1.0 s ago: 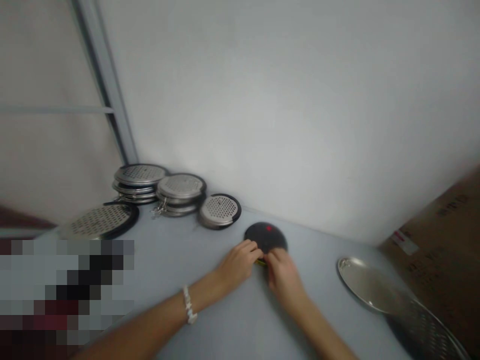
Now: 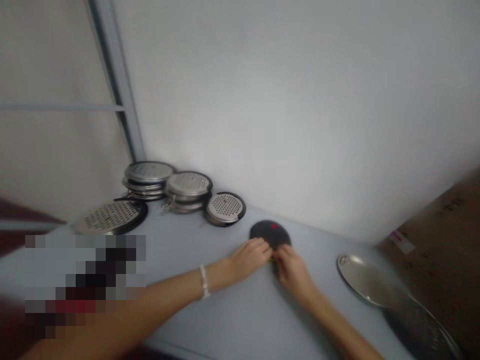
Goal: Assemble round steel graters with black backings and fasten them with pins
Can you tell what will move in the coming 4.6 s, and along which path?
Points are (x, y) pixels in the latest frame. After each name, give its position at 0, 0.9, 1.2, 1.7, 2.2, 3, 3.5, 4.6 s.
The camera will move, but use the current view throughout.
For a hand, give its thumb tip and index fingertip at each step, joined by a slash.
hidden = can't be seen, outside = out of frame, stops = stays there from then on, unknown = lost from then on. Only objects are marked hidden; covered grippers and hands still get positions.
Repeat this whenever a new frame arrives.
round steel grater with red-dotted black backing: (270, 239) (272, 235) (276, 232) (226, 204) stops
solid round steel dish: (367, 280) (367, 280) (367, 280) (367, 280) (367, 280) (361, 278) (316, 247) (261, 230)
thin perforated steel disc: (416, 328) (416, 328) (416, 328) (416, 328) (416, 328) (402, 309) (350, 275) (291, 259)
left hand: (264, 256)/(269, 256) (269, 259)/(273, 247) (267, 235)/(271, 228) (215, 210)/(216, 208) (218, 204)/(204, 201) (262, 238)/(261, 233) (259, 240)/(263, 237) (253, 241)/(256, 245)
right hand: (279, 257)/(272, 263) (278, 247)/(267, 242) (285, 254)/(280, 241) (287, 253)/(281, 246) (295, 242)/(291, 235) (416, 309)/(414, 307) (353, 259)/(349, 263) (291, 245)/(288, 245)

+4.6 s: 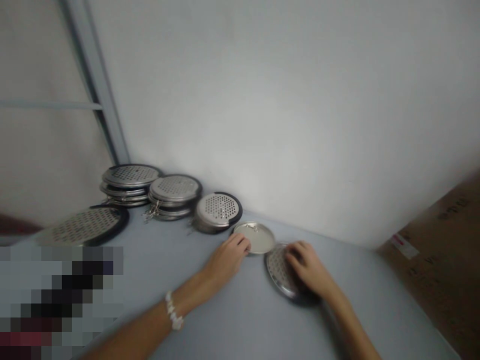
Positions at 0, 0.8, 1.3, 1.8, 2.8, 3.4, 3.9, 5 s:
solid round steel dish: (254, 238) (256, 243) (283, 312) (266, 328) (265, 338) (265, 338) (266, 336) (272, 301)
thin perforated steel disc: (288, 269) (293, 273) (289, 266) (294, 270) (272, 296) (267, 336) (268, 336) (275, 302)
perforated steel grater lid: (288, 275) (295, 276) (295, 276) (295, 276) (296, 275) (297, 274) (297, 274) (301, 266)
round black backing: (303, 295) (315, 298) (315, 298) (315, 298) (315, 298) (315, 298) (315, 298) (323, 271)
left hand: (246, 250)/(249, 254) (254, 234)/(253, 234) (256, 331)/(250, 328) (233, 340)/(238, 345) (262, 273)/(264, 268) (254, 331)/(261, 312) outside/(275, 311) (261, 312)/(270, 284)
right hand: (288, 253)/(285, 253) (288, 252)/(286, 257) (288, 254)/(289, 249) (296, 246)/(298, 242) (291, 243)/(290, 245) (297, 243)/(294, 246) (300, 242)/(297, 245) (277, 269)/(279, 251)

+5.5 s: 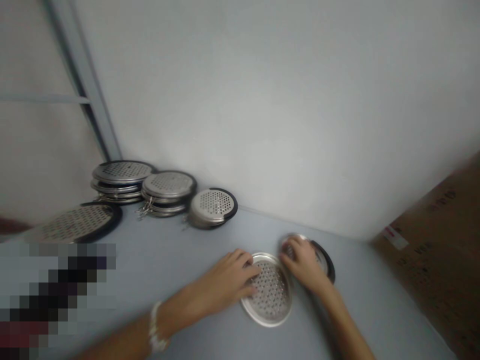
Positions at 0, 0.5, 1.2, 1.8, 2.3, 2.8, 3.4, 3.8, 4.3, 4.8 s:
perforated steel grater lid: (301, 257) (307, 251) (306, 231) (276, 231) (284, 227) (272, 261) (266, 284) stops
round black backing: (318, 262) (323, 262) (312, 251) (300, 252) stops
left hand: (255, 294)/(262, 278) (253, 286)/(260, 273) (252, 280)/(258, 273) (254, 279)/(258, 274) (254, 269)/(260, 250) (253, 253)/(255, 243) (252, 258)/(248, 265) (254, 261)/(252, 260) (254, 268)/(253, 261) (242, 257)/(250, 258)
right hand: (284, 255)/(283, 250) (292, 248)/(291, 251) (313, 235)/(312, 238) (283, 244)/(279, 247) (308, 232)/(304, 231) (288, 258)/(289, 246) (270, 311)/(289, 269) (266, 313)/(290, 272) (269, 307)/(289, 271) (274, 302)/(283, 270)

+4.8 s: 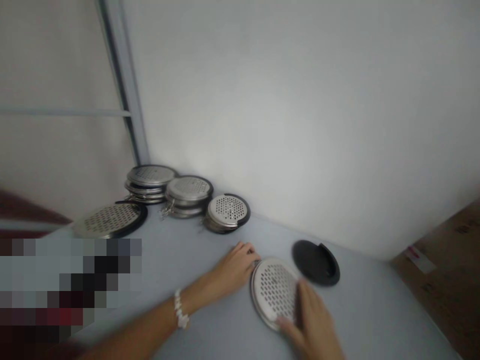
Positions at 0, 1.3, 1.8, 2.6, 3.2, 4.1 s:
solid round steel dish: (275, 298) (286, 297) hidden hidden hidden hidden
perforated steel grater lid: (277, 292) (284, 289) (285, 287) (282, 285) (274, 271) hidden
round black backing: (316, 263) (316, 277) (302, 284) (297, 284) (288, 269) (283, 273)
left hand: (254, 263)/(261, 265) (273, 332)/(280, 274) (276, 326)/(282, 283) (281, 332)/(290, 290) (282, 279)/(282, 270) (253, 267)/(256, 259)
right hand: (283, 314)/(294, 281) (321, 259)/(316, 252) (302, 259)/(295, 257) (297, 258)/(292, 256) (301, 253)/(294, 247) (303, 260)/(303, 258)

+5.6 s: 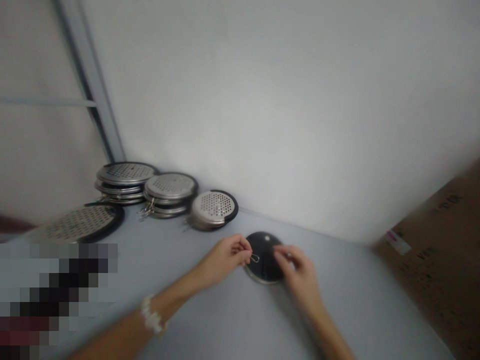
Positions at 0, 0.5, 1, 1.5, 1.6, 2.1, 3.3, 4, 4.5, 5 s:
small metal clip pin: (254, 258) (260, 275) (267, 270) (267, 275) (267, 274) (266, 275) (269, 278) (268, 277) (259, 262) (264, 264)
left hand: (253, 254)/(250, 255) (262, 271)/(258, 268) (265, 266)/(267, 265) (260, 272)/(263, 279) (259, 271)/(262, 278) (264, 271)/(265, 273) (267, 276)/(265, 273) (250, 251)/(252, 251) (225, 261)/(228, 262) (220, 261)/(228, 260)
right hand: (277, 253)/(273, 251) (258, 274)/(255, 273) (274, 275)/(264, 275) (274, 278)/(266, 282) (274, 278)/(268, 283) (274, 279)/(268, 285) (276, 280)/(270, 287) (277, 278)/(275, 284) (269, 266)/(262, 266) (275, 271)/(267, 270)

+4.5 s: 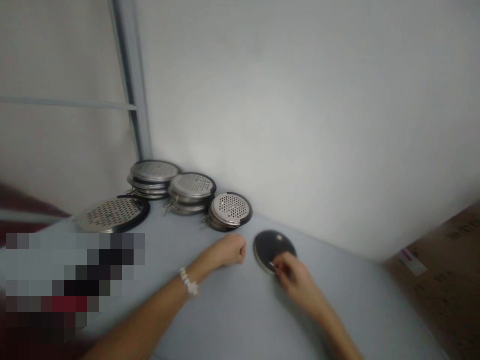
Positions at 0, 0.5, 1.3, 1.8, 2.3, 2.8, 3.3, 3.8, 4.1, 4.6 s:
small metal clip pin: (273, 265) (278, 268) (276, 272) (279, 272) (278, 271) (281, 271) (282, 273) (281, 273) (275, 268) (268, 276)
left hand: (239, 260)/(242, 261) (235, 260)/(242, 260) (243, 257)/(247, 262) (275, 269)/(274, 274) (279, 266)/(278, 273) (280, 274)/(282, 277) (280, 276)/(282, 277) (278, 276)/(282, 277) (269, 267)/(272, 268) (257, 282)/(262, 285)
right hand: (282, 270)/(275, 270) (288, 276)/(281, 273) (285, 272)/(278, 273) (280, 272)/(278, 272) (281, 272)/(276, 279) (283, 272)/(278, 279) (283, 272)/(279, 280) (282, 272)/(279, 279) (284, 271)/(276, 271) (274, 274)/(269, 272)

